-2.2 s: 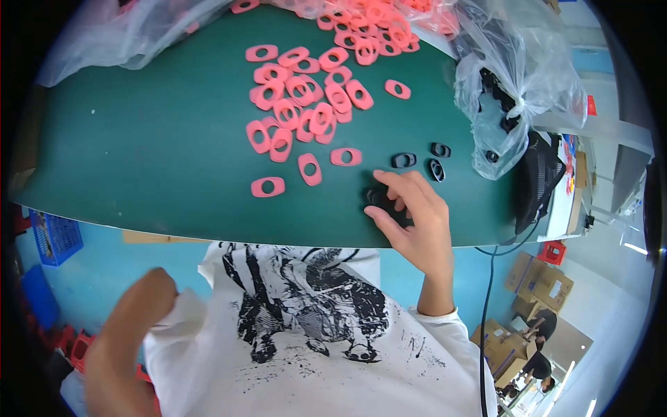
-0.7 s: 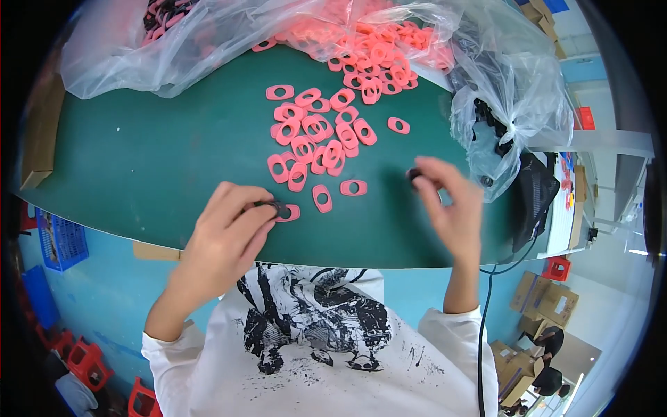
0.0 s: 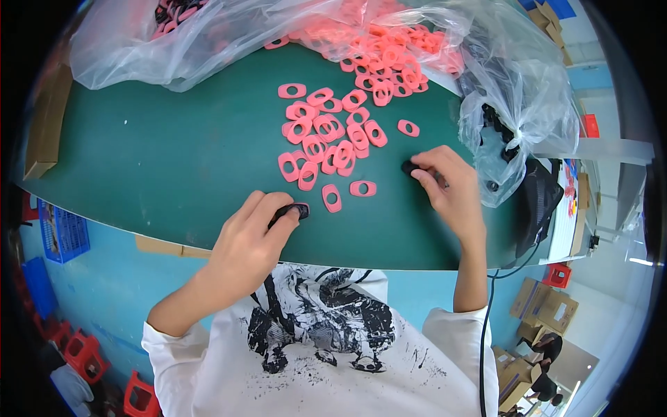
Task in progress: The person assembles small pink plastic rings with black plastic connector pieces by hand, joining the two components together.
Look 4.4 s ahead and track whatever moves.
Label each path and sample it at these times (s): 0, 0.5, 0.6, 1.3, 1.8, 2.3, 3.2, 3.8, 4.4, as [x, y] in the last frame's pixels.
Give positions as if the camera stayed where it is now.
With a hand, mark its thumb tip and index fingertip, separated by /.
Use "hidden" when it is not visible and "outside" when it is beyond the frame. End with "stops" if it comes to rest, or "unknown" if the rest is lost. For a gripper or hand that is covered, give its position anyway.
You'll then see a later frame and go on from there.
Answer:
pink plastic ring: [298, 212] hidden hidden hidden hidden [343, 249] hidden hidden hidden
pink plastic ring: [409, 128] [409, 128] [409, 128] [403, 124] [410, 165] [352, 251] hidden hidden hidden
black plastic connector: [294, 211] [295, 209] [297, 209] [299, 211] [289, 221] [337, 244] hidden hidden hidden
black plastic connector: [412, 168] [419, 128] [410, 128] [402, 123] [408, 163] [352, 253] hidden hidden hidden
black plastic connector: [445, 183] [445, 183] [445, 183] [445, 183] [445, 183] [445, 183] [445, 183] [395, 224] [389, 233]
black plastic connector: [439, 200] [439, 200] [439, 200] [439, 200] [439, 200] [439, 200] [439, 200] [380, 215] [291, 222]
left hand: [283, 230]/[292, 213] [282, 228]/[287, 217] [284, 226]/[288, 215] [287, 227]/[291, 215] [283, 232]/[284, 226] [330, 248]/[344, 222] [217, 50]/[256, 20] [357, 224]/[380, 207] [278, 239]/[294, 215]
right hand: [418, 174]/[417, 159] [425, 141]/[423, 131] [421, 140]/[417, 130] [410, 138]/[409, 131] [413, 175]/[419, 167] [334, 264]/[340, 220] [418, 229]/[464, 181] [384, 236]/[397, 207] [380, 246]/[390, 223]

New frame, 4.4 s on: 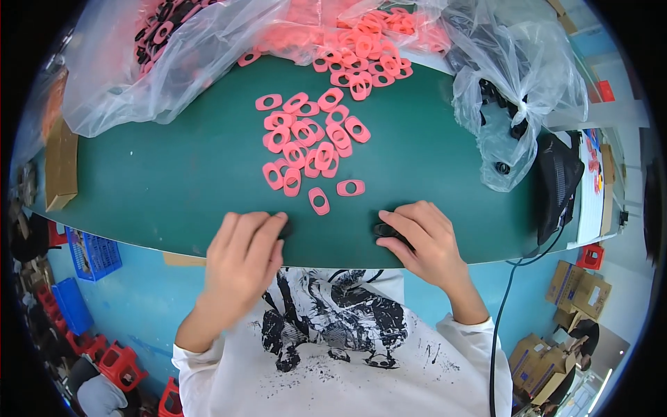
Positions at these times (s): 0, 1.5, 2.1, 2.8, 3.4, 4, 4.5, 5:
pink plastic ring: [350, 188] [364, 201] stops
pink plastic ring: [319, 201] [319, 201] hidden hidden hidden hidden [314, 237] [311, 232]
pink plastic ring: [357, 129] [357, 129] [357, 129] [357, 129] [357, 129] [359, 130] [403, 156] [397, 181]
black plastic connector: [387, 230] [365, 201] [359, 199] stops
black plastic connector: [283, 228] [269, 223] [320, 196] [315, 211] [321, 217] [327, 223] [320, 237] [317, 235]
black plastic connector: [501, 168] [501, 168] [502, 168] [407, 185] [382, 125] [371, 133] [406, 155] [401, 180]
left hand: [274, 245]/[283, 222] [264, 232]/[273, 218] [303, 208]/[317, 194] [304, 224]/[313, 210] [299, 228]/[307, 213] [308, 238]/[314, 215] [305, 251]/[306, 234] [297, 254]/[297, 245]
right hand: [381, 244]/[386, 220] [368, 214]/[370, 197] [497, 168]/[499, 155] [411, 196]/[415, 165] [378, 145]/[386, 131] [377, 147]/[376, 136] [411, 168]/[409, 157] [416, 188]/[417, 180]

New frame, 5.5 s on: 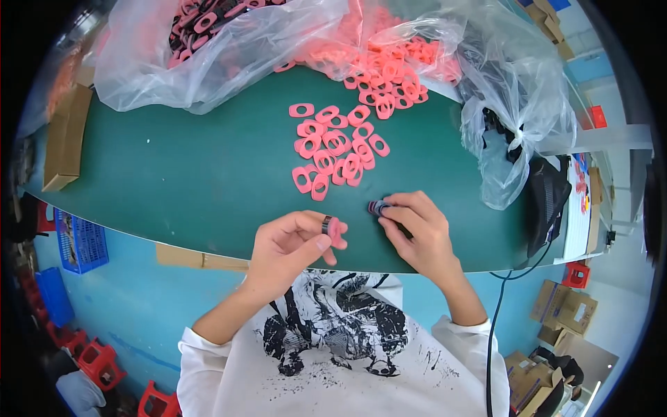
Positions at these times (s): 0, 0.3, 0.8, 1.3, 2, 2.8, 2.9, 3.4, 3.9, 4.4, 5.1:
pink plastic ring: [375, 208] [366, 221] [361, 233] [354, 292] hidden hidden hidden hidden hidden hidden hidden
pink plastic ring: [333, 227] [352, 221] [346, 228] [343, 290] hidden hidden hidden hidden hidden hidden hidden
pink plastic ring: [379, 207] [370, 221] [367, 235] [361, 293] hidden hidden hidden hidden hidden hidden hidden
black plastic connector: [376, 208] [361, 221] [357, 232] [352, 292] hidden hidden hidden hidden hidden hidden hidden
black plastic connector: [326, 225] [345, 223] [339, 229] [339, 289] hidden hidden hidden hidden hidden hidden hidden
black plastic connector: [384, 207] [377, 222] [378, 242] [374, 298] hidden hidden hidden hidden hidden hidden hidden
bunch of black plastic connectors: hidden hidden hidden hidden hidden hidden hidden [500, 151] [488, 167] [436, 178] [436, 178]
knotted clear bag of black connectors: [513, 113] [513, 113] [513, 113] [513, 113] [500, 85] [508, 86] [514, 98] [520, 100] [517, 110] stops
left hand: [327, 242]/[329, 239] [345, 238]/[346, 210] [341, 242]/[342, 212] [337, 301]/[359, 259] [217, 3]/outside [491, 130]/[497, 105] [488, 134]/[496, 112] [487, 156]/[502, 136] [475, 186]/[481, 175] [397, 211]/[415, 175] [387, 231]/[402, 214]
right hand: [383, 223]/[387, 213] [366, 234]/[383, 207] [351, 251]/[361, 216] [335, 307]/[324, 281] [485, 79]/[508, 75] [484, 108]/[498, 96] [486, 114]/[501, 104] [501, 156]/[506, 143] [479, 183]/[489, 171] [457, 206]/[467, 197] [400, 248]/[404, 239]

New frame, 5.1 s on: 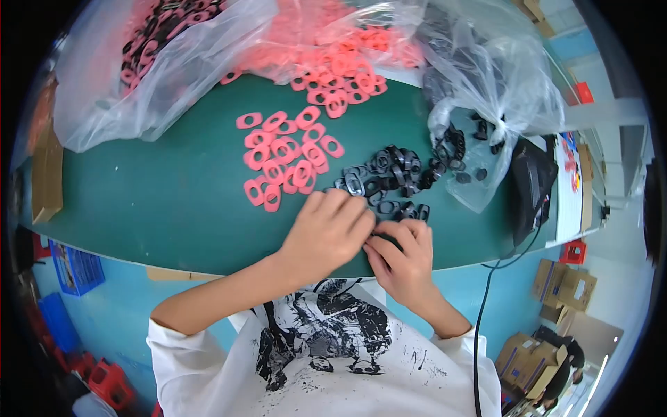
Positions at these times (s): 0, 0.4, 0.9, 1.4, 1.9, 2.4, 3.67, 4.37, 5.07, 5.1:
pink plastic ring: [272, 198] [272, 198] [272, 198] [272, 198] [305, 229] [307, 231] hidden [308, 238] hidden hidden
pink plastic ring: hidden hidden hidden hidden hidden hidden [249, 164] [226, 179] stops
black plastic connector: hidden hidden [249, 232] [239, 230] hidden hidden hidden [203, 211] [211, 205] [211, 205]
black plastic connector: [379, 238] [361, 251] [335, 244] [306, 235] [315, 237] [323, 239] [298, 238] [303, 239] [307, 241] [308, 241]
left hand: [353, 234]/[365, 216] [330, 243]/[335, 229] [252, 245]/[241, 225] [241, 239]/[233, 219] [244, 210]/[250, 190] [257, 207]/[245, 191] [244, 179]/[242, 163] [210, 233]/[193, 202] [196, 209]/[198, 192] [195, 208]/[196, 192]
right hand: [369, 249]/[371, 240] [358, 262]/[360, 253] [338, 225]/[325, 206] [326, 241]/[301, 215] [336, 250]/[307, 230] [344, 256]/[329, 224] [313, 254]/[314, 221] [328, 255]/[318, 221] [330, 246]/[308, 225] [333, 244]/[309, 225]

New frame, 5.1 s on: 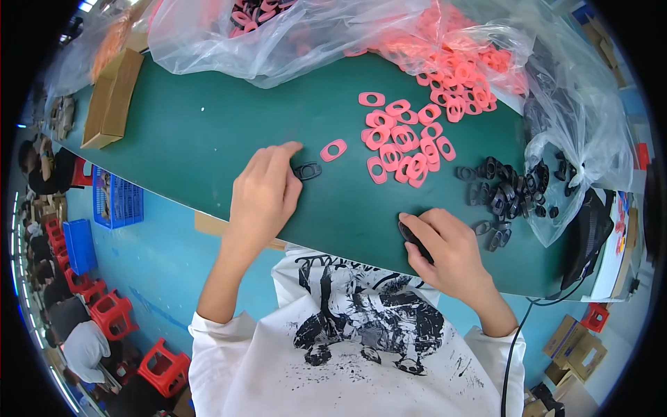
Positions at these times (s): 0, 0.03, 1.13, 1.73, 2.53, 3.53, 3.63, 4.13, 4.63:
pink plastic ring: [333, 150] [333, 150] [330, 142] [336, 146] [342, 169] stops
pink plastic ring: [377, 170] [377, 170] [377, 170] [377, 170] [380, 173] [383, 187] stops
black plastic connector: [307, 172] [307, 172] [331, 140] [336, 144] [341, 168] stops
black plastic connector: hidden hidden [476, 229] [434, 205] [387, 171] [394, 186] [389, 186] stops
left hand: [289, 172]/[299, 155] [288, 170]/[296, 154] [328, 153]/[325, 149] [328, 159]/[327, 154] [335, 184]/[331, 175] stops
right hand: [415, 244]/[404, 218] [417, 243]/[405, 218] [481, 240]/[485, 226] [423, 217]/[434, 207] [390, 191]/[390, 177] [396, 205]/[391, 188] stops

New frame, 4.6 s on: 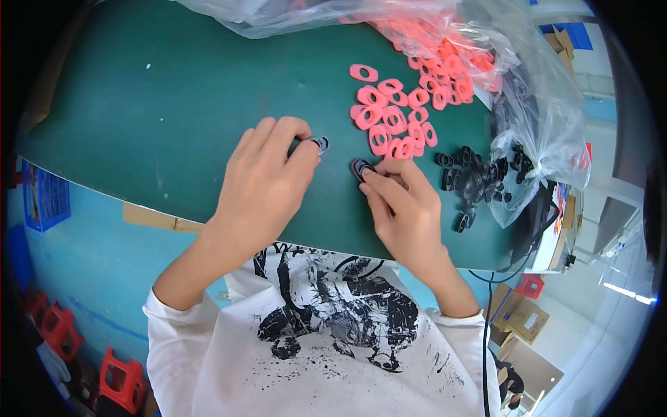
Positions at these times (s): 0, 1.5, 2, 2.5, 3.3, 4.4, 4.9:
pink plastic ring: hidden [423, 246] [402, 275] hidden hidden hidden hidden
pink plastic ring: [318, 146] [409, 232] [387, 269] hidden hidden hidden hidden
pink plastic ring: [361, 171] [426, 246] [405, 276] hidden hidden hidden hidden
black plastic connector: [317, 145] [404, 229] [381, 266] hidden hidden hidden hidden
black plastic connector: hidden [422, 239] [398, 272] hidden hidden hidden hidden
black plastic connector: [364, 170] [417, 252] [397, 279] hidden hidden hidden hidden
black plastic connector: hidden hidden hidden hidden [424, 186] [446, 131] [459, 132]
left hand: [307, 162]/[306, 155] [401, 244]/[419, 220] [390, 290]/[399, 269] outside [388, 153]/[401, 135] [340, 272]/[360, 267] [330, 245]/[332, 239]
right hand: [369, 188]/[368, 173] [386, 264]/[424, 231] [376, 278]/[377, 255] [452, 226]/[495, 211] [417, 205]/[431, 194] [446, 141]/[449, 119] [457, 138]/[467, 123]

